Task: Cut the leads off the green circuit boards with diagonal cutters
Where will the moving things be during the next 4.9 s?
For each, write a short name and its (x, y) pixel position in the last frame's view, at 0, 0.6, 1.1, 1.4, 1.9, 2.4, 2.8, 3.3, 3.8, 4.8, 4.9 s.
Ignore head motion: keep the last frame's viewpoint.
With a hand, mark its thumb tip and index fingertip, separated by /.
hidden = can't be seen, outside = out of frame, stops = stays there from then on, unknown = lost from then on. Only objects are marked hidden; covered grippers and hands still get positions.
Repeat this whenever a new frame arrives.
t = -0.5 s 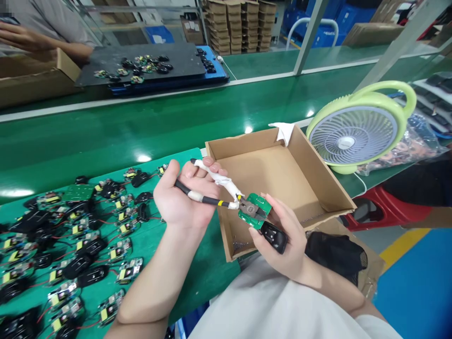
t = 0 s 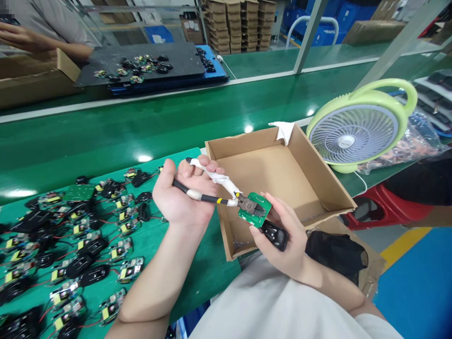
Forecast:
diagonal cutters with white-taped handle: (216, 191) (217, 194) (212, 194) (198, 190) (208, 187) (213, 189) (213, 190) (215, 191) stops
green circuit board with wired black housing: (259, 216) (260, 218) (252, 221) (253, 222) (258, 219) (256, 220) stops
left hand: (167, 159)/(184, 181) (177, 163)/(185, 185) (171, 161)/(176, 183) (141, 156)/(155, 184) (164, 165)/(168, 171) (173, 165)/(179, 173) (170, 163)/(180, 172) (174, 164)/(181, 175) (177, 163)/(183, 179) (183, 164)/(188, 175) (182, 164)/(186, 175)
right hand: (255, 227)/(266, 196) (254, 230)/(266, 197) (248, 231)/(254, 201) (248, 234)/(254, 202) (253, 229)/(256, 199) (252, 233)/(258, 198) (251, 232)/(261, 197) (253, 233)/(263, 198) (252, 233)/(263, 199) (252, 229)/(260, 194) (252, 230)/(261, 194)

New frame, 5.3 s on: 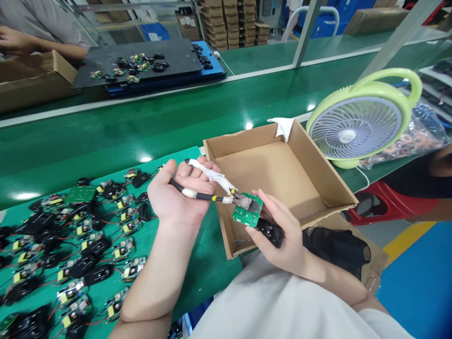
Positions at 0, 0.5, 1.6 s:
left hand: (175, 161)/(179, 174) (180, 161)/(184, 177) (182, 165)/(181, 184)

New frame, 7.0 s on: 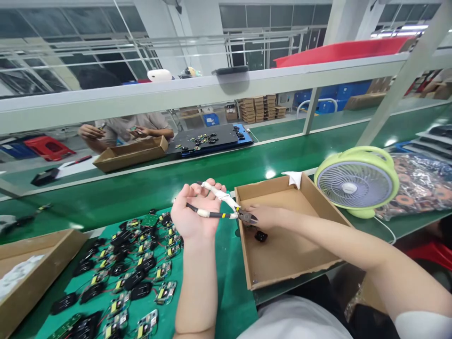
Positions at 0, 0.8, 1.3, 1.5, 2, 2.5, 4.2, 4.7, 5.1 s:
diagonal cutters with white-taped handle: (220, 205) (213, 218) (235, 224) (233, 224) (230, 225) (228, 226) (169, 242) (3, 320) outside
green circuit board with wired black housing: (260, 231) (275, 235) (297, 263) (301, 265) (307, 282) (310, 283) (202, 220) outside outside
left hand: (189, 183)/(195, 195) (173, 190)/(179, 206) (208, 194)/(208, 205) (207, 193)/(206, 206) (203, 195)/(200, 211) (202, 196)/(197, 210) (204, 224)/(185, 248) outside outside
right hand: (247, 230)/(244, 226) (276, 245)/(269, 224) (300, 259)/(282, 242) (310, 259)/(285, 242) (328, 292)/(285, 247) (326, 281)/(285, 250) unknown

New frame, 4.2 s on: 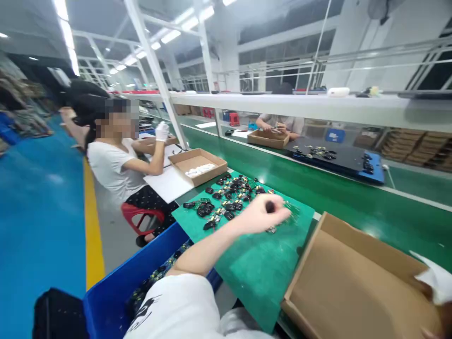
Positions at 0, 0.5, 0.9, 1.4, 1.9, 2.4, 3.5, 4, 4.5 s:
diagonal cutters with white-taped handle: (270, 207) (209, 182) (180, 171) (309, 262) (315, 294) (312, 325) outside hidden outside
green circuit board with wired black housing: (289, 213) (187, 201) (184, 195) stops
left hand: (297, 218)/(274, 219) (200, 174)/(197, 171) (191, 168)/(185, 172) (303, 211)/(305, 231) (307, 233)/(328, 244) (297, 249)/(319, 253) (288, 311)/(335, 294) outside outside

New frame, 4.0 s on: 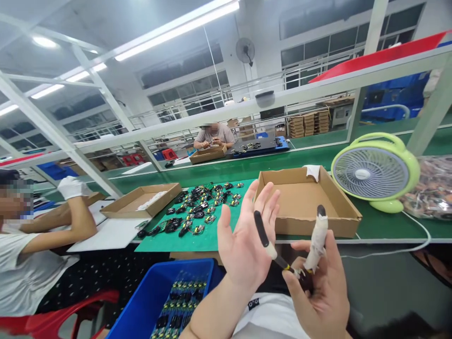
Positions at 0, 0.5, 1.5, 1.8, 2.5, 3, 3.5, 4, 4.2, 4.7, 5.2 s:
diagonal cutters with white-taped handle: (295, 250) (277, 242) (272, 221) (271, 220) (266, 220) (268, 223) (270, 220) (264, 221) (265, 219) (268, 226) (279, 226)
left hand: (223, 198)/(258, 179) (221, 194)/(255, 181) (229, 189)/(252, 182) (230, 189)/(252, 184) (229, 190)/(250, 185) (229, 190)/(250, 185) (229, 192)/(248, 186) (228, 192)/(250, 183) (228, 193)/(249, 184) (237, 193)/(255, 187) (234, 192)/(254, 187)
right hand: (290, 267)/(327, 234) (276, 258)/(301, 224) (267, 235)/(283, 205) (267, 232)/(282, 206) (265, 231)/(275, 203) (265, 235)/(276, 209) (267, 231)/(281, 206) (264, 229)/(272, 209) (264, 230)/(275, 206) (262, 232)/(268, 215) (269, 232)/(273, 224)

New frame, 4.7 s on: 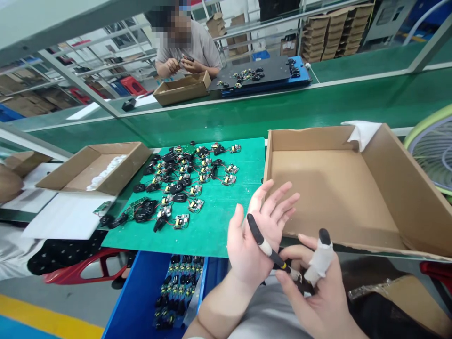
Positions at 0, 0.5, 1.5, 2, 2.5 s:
diagonal cutters with white-taped handle: (297, 261) (316, 263) (281, 266) (282, 262) (289, 263)
left hand: (237, 195)/(271, 180) (231, 193)/(270, 179) (220, 191)/(262, 170) (221, 194)/(265, 169) (221, 190)/(266, 170)
right hand: (284, 266)/(296, 242) (294, 264)/(305, 258) (281, 273)/(283, 265) (284, 267)/(288, 262) (286, 267)/(287, 261)

